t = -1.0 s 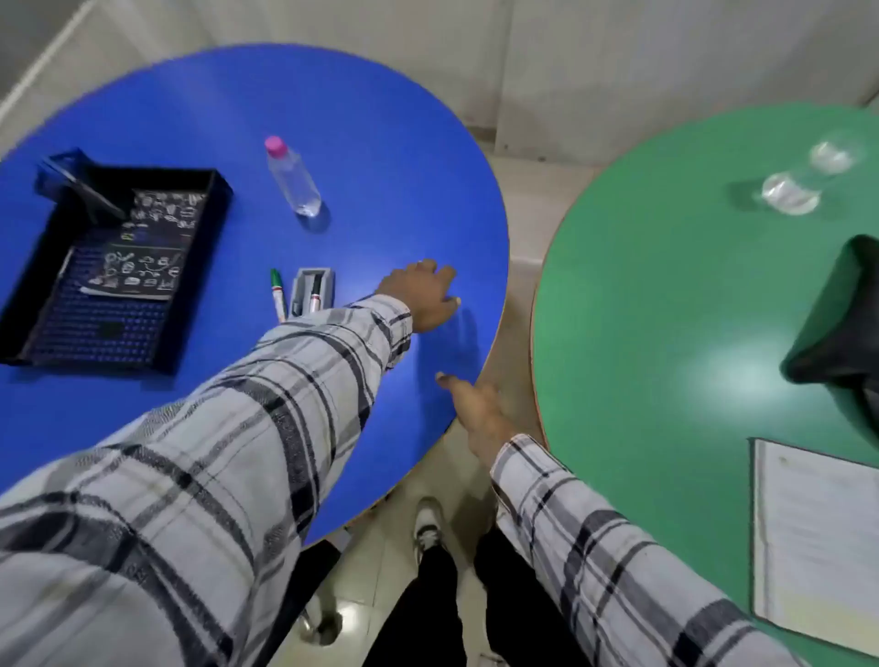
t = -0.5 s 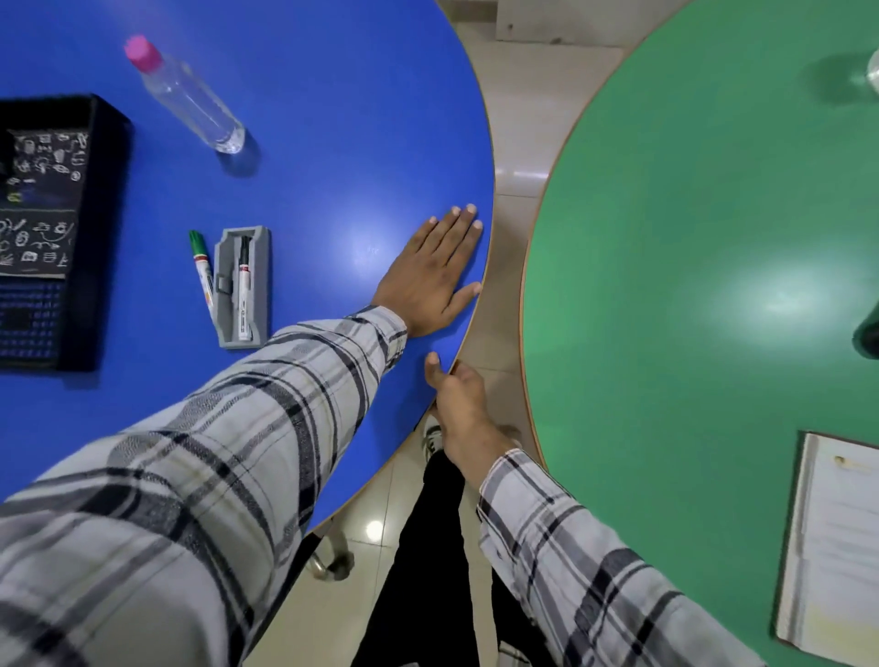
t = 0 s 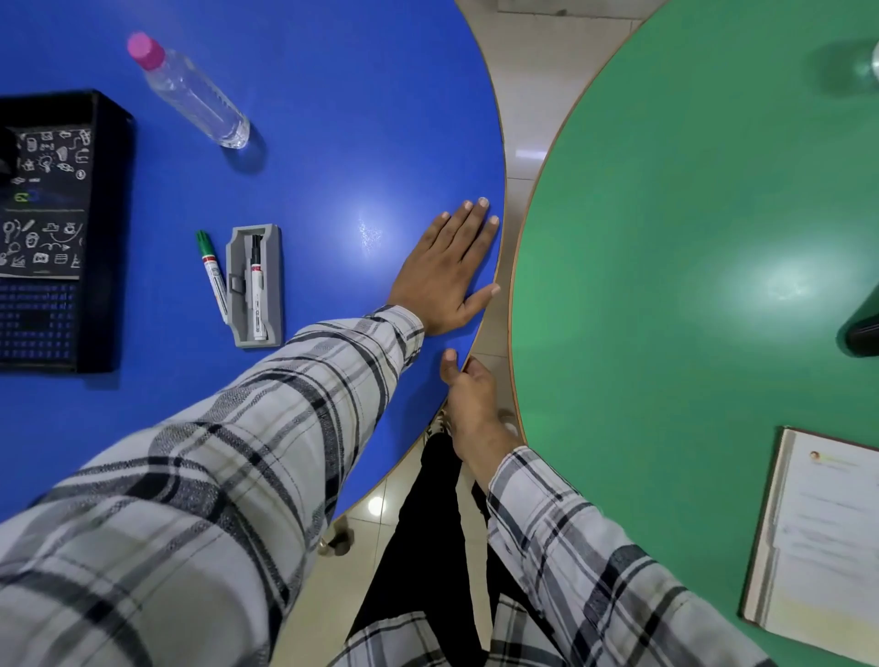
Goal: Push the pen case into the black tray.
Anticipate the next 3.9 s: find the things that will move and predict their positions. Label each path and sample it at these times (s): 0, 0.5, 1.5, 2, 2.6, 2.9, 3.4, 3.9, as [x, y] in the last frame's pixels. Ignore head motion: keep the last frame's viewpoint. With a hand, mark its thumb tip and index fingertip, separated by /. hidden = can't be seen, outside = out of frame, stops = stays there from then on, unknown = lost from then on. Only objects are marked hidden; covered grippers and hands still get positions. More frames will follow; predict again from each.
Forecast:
gray pen case: [255, 286] [255, 286] [255, 286] [245, 270] [249, 272] [88, 275] [0, 343] outside
green-capped marker: [214, 276] [214, 276] [208, 261] [244, 255] [250, 271] [98, 274] [12, 338] [4, 343]
round blue table: [165, 213] [177, 216] [129, 269] stops
left hand: [494, 282]/[486, 218] [510, 284]/[503, 222] [215, 356]/[189, 325] [226, 353]/[191, 317] [229, 352]/[194, 317] [205, 375]/[188, 335] [167, 425]/[122, 409] [159, 424]/[118, 411]
right hand: [443, 352]/[433, 367] [454, 348]/[443, 366] [219, 297]/[223, 269] [250, 287]/[261, 267] [244, 288]/[274, 283] [119, 312]/[119, 266] [52, 347]/[26, 320] [45, 363]/[33, 327]

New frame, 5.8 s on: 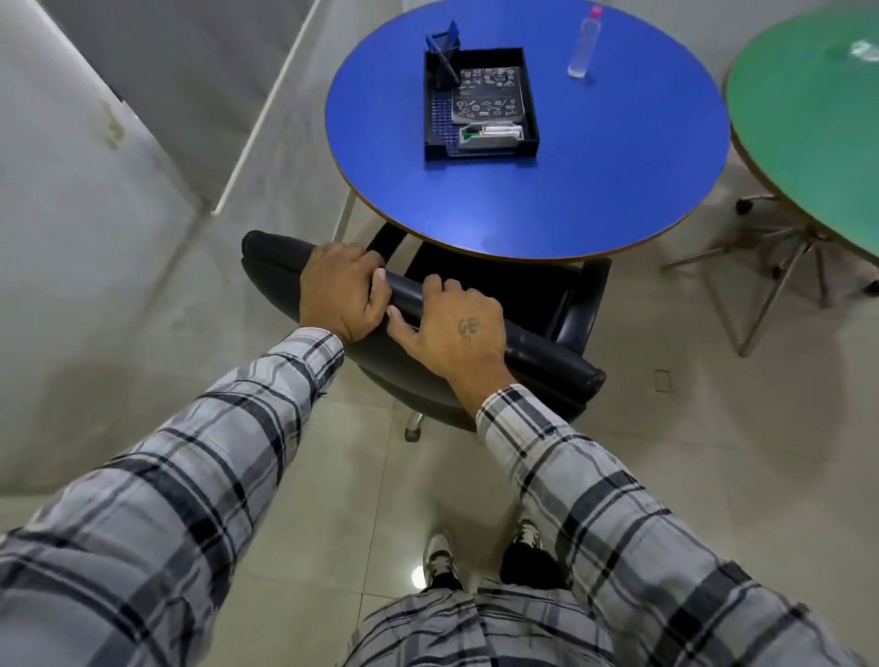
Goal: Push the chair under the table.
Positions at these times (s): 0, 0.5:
black office chair: [433, 344] [481, 302]
left hand: [380, 270]/[373, 277] [442, 232]/[424, 252]
right hand: [391, 309]/[439, 304] [486, 239]/[515, 253]

